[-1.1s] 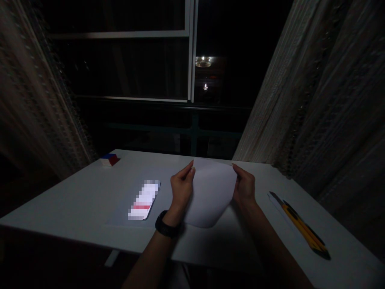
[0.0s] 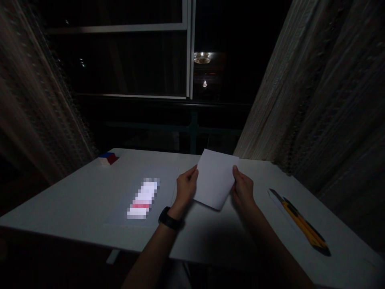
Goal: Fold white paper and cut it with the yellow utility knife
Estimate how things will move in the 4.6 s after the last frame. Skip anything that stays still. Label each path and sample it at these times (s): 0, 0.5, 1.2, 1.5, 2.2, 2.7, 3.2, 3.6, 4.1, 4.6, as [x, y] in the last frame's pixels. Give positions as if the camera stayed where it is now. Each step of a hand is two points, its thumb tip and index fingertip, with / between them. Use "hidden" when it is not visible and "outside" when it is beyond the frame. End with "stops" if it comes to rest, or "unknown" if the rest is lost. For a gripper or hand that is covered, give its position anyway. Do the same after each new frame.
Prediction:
white paper sheet: [215, 179] [212, 184] [207, 181] [207, 182] [208, 184] [208, 184] [206, 183] [205, 183] [204, 182] [201, 184]
left hand: [198, 172]/[198, 166] [196, 176]/[197, 170] [191, 175]/[190, 169] [192, 176]/[192, 170] [192, 178]/[192, 172] [191, 177]/[191, 171] [190, 177]/[189, 171] [189, 175]/[188, 169] stops
right hand: [233, 168]/[229, 173] [230, 170]/[227, 180] [221, 176]/[220, 182] [221, 177]/[221, 183] [218, 180]/[225, 189] [218, 180]/[223, 187] [215, 183]/[219, 189] [216, 181]/[218, 189] [217, 180]/[219, 189] [212, 185]/[215, 191]

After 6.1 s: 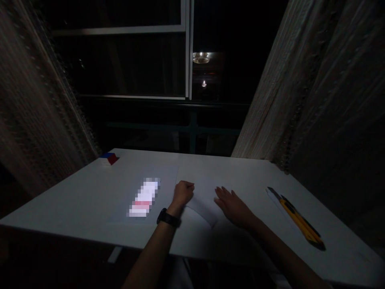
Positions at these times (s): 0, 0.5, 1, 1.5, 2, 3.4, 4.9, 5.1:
white paper sheet: [205, 203] [207, 204] [207, 203] [206, 206] [209, 208] [209, 215] stops
left hand: [194, 188]/[196, 185] [196, 187]/[196, 190] [202, 181]/[202, 181] [201, 181]/[199, 178] [200, 184]/[200, 178] [216, 198]/[220, 188] [216, 198]/[220, 188] unknown
right hand: [218, 199]/[216, 190] [221, 202]/[224, 190] [222, 204]/[223, 191] [224, 208]/[221, 194] [226, 209]/[223, 196] [227, 211]/[225, 197] [229, 216]/[231, 219] [227, 215]/[230, 216]

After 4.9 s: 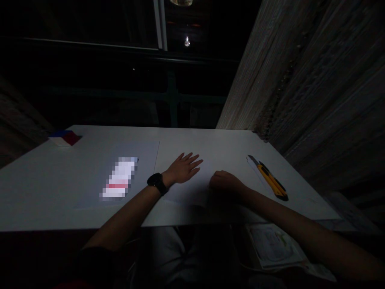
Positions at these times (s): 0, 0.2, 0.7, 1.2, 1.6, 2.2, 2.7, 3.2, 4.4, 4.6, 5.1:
white paper sheet: [191, 185] [191, 187] [190, 187] [190, 186] [190, 187] [188, 190] [192, 208] [199, 168] [205, 186] [203, 187] [207, 193]
right hand: [211, 185]/[213, 188] [209, 185]/[212, 185] [210, 193]/[211, 195] [210, 209]/[208, 206] [210, 220]/[207, 219] [211, 223]/[199, 206] [218, 239]/[203, 231] [225, 145]/[226, 146] [199, 160]/[200, 163] [200, 161]/[201, 165] [204, 167]/[203, 169]

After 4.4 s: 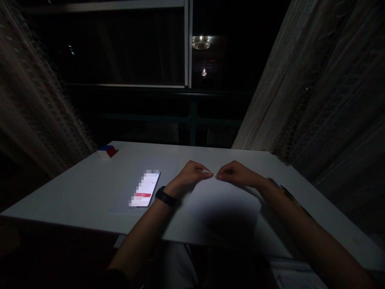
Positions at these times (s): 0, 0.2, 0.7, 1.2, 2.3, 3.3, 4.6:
white paper sheet: [224, 205] [222, 205] [226, 213] [221, 213] [221, 212] [227, 210] [217, 216]
left hand: [214, 176]/[212, 172] [211, 174]/[207, 176] [212, 185]/[211, 185] [205, 185]/[205, 185] [209, 189]/[203, 192] unknown
right hand: [218, 178]/[219, 181] [219, 178]/[220, 183] [222, 185]/[221, 188] [238, 189]/[238, 193] [220, 184]/[220, 187] [231, 183]/[232, 186] [237, 191]/[240, 197]

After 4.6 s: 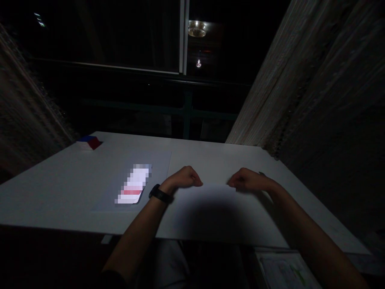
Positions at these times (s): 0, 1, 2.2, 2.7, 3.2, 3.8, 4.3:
white paper sheet: [211, 210] [211, 213] [212, 209] [216, 209] [221, 197] [220, 178] [215, 191]
left hand: [202, 186]/[201, 186] [207, 187]/[205, 190] [217, 183]/[214, 181] [214, 182]/[213, 185] [205, 185]/[199, 191] [183, 168]/[183, 163] [197, 176]/[202, 183]
right hand: [231, 186]/[233, 191] [223, 185]/[222, 188] [231, 178]/[229, 179] [223, 173]/[222, 178] [229, 165]/[229, 169] [243, 155]/[242, 157] [221, 214]/[210, 211]

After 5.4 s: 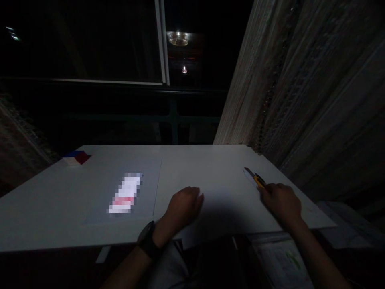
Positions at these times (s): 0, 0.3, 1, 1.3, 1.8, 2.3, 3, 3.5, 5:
white paper sheet: [211, 218] [210, 220] [206, 209] [206, 209] [204, 209] [204, 209] [202, 206] [201, 206] [195, 201]
yellow utility knife: [260, 185] [260, 184] [260, 184] [259, 180] [238, 175] [237, 176] [236, 173] [230, 174] [222, 173]
left hand: [206, 200]/[203, 200] [217, 216]/[215, 196] [206, 191]/[205, 182] [204, 189]/[203, 185] [208, 195]/[203, 180] [207, 193]/[204, 180] [206, 193]/[205, 180] [204, 189]/[206, 177] [202, 183]/[201, 176]
right hand: [262, 188]/[267, 191] [262, 186]/[268, 187] [259, 185]/[271, 190] [258, 183]/[270, 188] [240, 168]/[234, 180] [238, 166]/[231, 173] [236, 163]/[231, 172] [229, 168]/[223, 179] [210, 183]/[219, 179]

